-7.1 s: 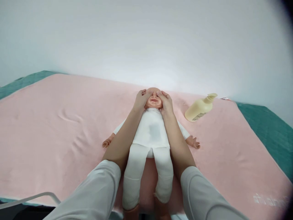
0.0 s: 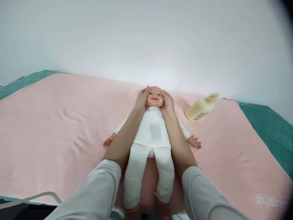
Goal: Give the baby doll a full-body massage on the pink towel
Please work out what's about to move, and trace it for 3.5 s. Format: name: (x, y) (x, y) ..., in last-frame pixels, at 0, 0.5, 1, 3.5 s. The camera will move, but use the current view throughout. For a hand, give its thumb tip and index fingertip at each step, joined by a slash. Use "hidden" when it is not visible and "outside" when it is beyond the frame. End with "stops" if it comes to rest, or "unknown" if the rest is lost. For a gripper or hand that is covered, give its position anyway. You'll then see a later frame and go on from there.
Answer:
left hand: (148, 86)/(151, 90) (153, 90)/(149, 89) stops

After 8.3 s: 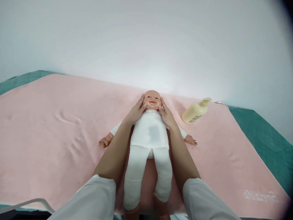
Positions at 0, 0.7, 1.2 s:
left hand: (147, 103)/(143, 94) (149, 104)/(143, 94) (153, 108)/(143, 94)
right hand: (159, 105)/(161, 96) (155, 106)/(161, 96) (153, 107)/(160, 97)

